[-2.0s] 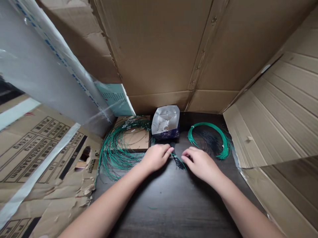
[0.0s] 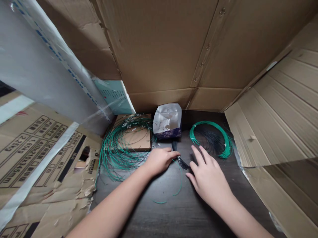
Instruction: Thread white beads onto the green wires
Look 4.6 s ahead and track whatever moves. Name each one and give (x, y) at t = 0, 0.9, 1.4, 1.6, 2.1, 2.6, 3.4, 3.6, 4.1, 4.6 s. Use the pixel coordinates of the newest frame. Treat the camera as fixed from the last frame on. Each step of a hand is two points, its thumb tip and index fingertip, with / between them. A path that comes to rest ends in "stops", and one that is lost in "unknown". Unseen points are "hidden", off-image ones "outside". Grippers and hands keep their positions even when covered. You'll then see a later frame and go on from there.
single green wire: (181, 185) (180, 185) (197, 174) (196, 173) (186, 140) (182, 137) (185, 152) (190, 156) (209, 191) (193, 183)
single black wire: hidden hidden (169, 201) (190, 190) (163, 189) (165, 166) hidden hidden hidden hidden
left hand: (174, 157)/(179, 154) (174, 158)/(180, 155) (175, 153)/(173, 154) (180, 148)/(172, 153) (175, 138)/(171, 148) (164, 133)/(163, 144) (177, 143)/(173, 154) (172, 151)/(165, 160) (181, 160)/(176, 164) (176, 141)/(173, 142)

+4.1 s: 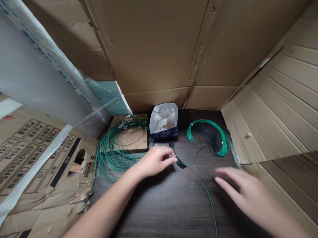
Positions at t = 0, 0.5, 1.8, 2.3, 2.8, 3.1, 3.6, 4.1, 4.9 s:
single green wire: (206, 190) (191, 182) (190, 182) (198, 178) (202, 175) (208, 158) (206, 156) (203, 156) (208, 160)
single black wire: hidden hidden (198, 132) (186, 162) (172, 198) (167, 197) (166, 196) (168, 196) (165, 193)
left hand: (178, 159)/(173, 163) (172, 141)/(170, 142) (162, 138)/(165, 137) (166, 140)/(166, 142) (174, 144)/(173, 147) (176, 144)/(173, 143) (172, 140)/(172, 144) (173, 140)/(170, 142) (171, 139)/(170, 134)
right hand: (214, 178)/(211, 174) (177, 139)/(175, 143) (242, 108)/(232, 110) unknown

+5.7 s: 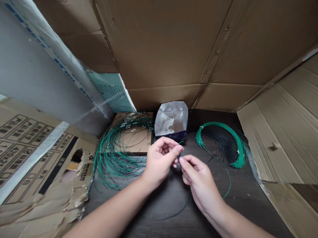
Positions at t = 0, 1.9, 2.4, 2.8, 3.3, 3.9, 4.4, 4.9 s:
single green wire: (230, 178) (187, 219) (182, 201) (181, 200) (181, 201) (181, 192) stops
single black wire: (175, 215) (208, 221) (191, 202) (190, 201) (191, 203) (189, 195) stops
left hand: (185, 146)/(177, 148) (185, 153)/(178, 152) (186, 156)/(181, 155) (187, 157)/(180, 157) (185, 155)/(180, 154) (185, 152)/(181, 153) stops
right hand: (180, 157)/(177, 164) (247, 200)/(244, 195) (173, 133)/(174, 129) (171, 134)/(168, 136) (179, 120)/(172, 122) (186, 154)/(182, 151) stops

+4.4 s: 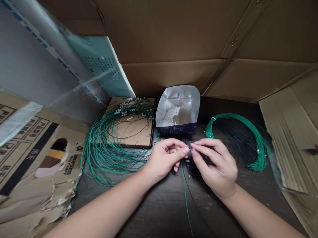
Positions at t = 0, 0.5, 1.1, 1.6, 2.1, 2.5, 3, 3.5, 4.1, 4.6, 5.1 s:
single black wire: (195, 205) (196, 206) (197, 207) (197, 208) (200, 208) (200, 209) (198, 209) (198, 210) stops
left hand: (194, 150)/(188, 150) (194, 149)/(186, 150) (193, 149)/(185, 150) (194, 150)/(186, 150) (190, 145)/(182, 147) (191, 146)/(184, 147) (192, 147)/(186, 149) (193, 148)/(186, 150) (193, 148)/(186, 151) stops

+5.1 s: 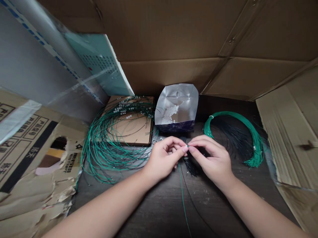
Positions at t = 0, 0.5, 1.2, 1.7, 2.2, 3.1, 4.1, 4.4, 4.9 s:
single green wire: (183, 202) (184, 202) (185, 202) (190, 201) stops
single black wire: (194, 205) (194, 205) (193, 206) (198, 205) (197, 204) (201, 204) (193, 203) stops
left hand: (191, 147)/(186, 148) (193, 151)/(187, 152) (191, 155)/(188, 151) (191, 147)/(187, 145) (189, 144)/(184, 141) (187, 144)/(183, 141) (187, 144)/(184, 142) (188, 144)/(185, 143) (191, 147)/(185, 143)
right hand: (189, 147)/(188, 148) (191, 147)/(190, 151) (191, 144)/(191, 148) (190, 142)/(188, 142) (185, 150)/(193, 159) (187, 145)/(187, 150) (188, 151)/(191, 164) (188, 151)/(191, 164) (189, 152)/(194, 166)

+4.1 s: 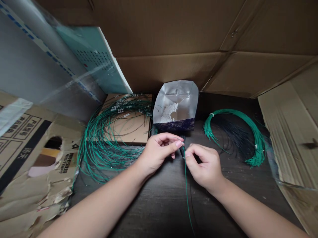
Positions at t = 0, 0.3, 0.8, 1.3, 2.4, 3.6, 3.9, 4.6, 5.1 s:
single green wire: (187, 202) (187, 202) (189, 202) (190, 202) (190, 202) (185, 204) (183, 204) (182, 209) (194, 218)
single black wire: (192, 205) (192, 205) (193, 205) (193, 205) (193, 206) (198, 209) (198, 209) (198, 214) (207, 226)
left hand: (186, 143)/(184, 141) (187, 144)/(184, 142) (190, 147)/(184, 142) (190, 146)/(184, 144) (190, 147)/(185, 146) (187, 144)/(179, 144) (191, 149)/(180, 148) (189, 147)/(180, 148) (183, 141)/(176, 143)
right hand: (187, 151)/(190, 164) (187, 151)/(191, 164) (189, 152)/(193, 166) (188, 152)/(194, 166) (188, 152)/(194, 166) (184, 151)/(184, 159) (185, 151)/(185, 159) (183, 150)/(183, 154) (188, 166)/(190, 171)

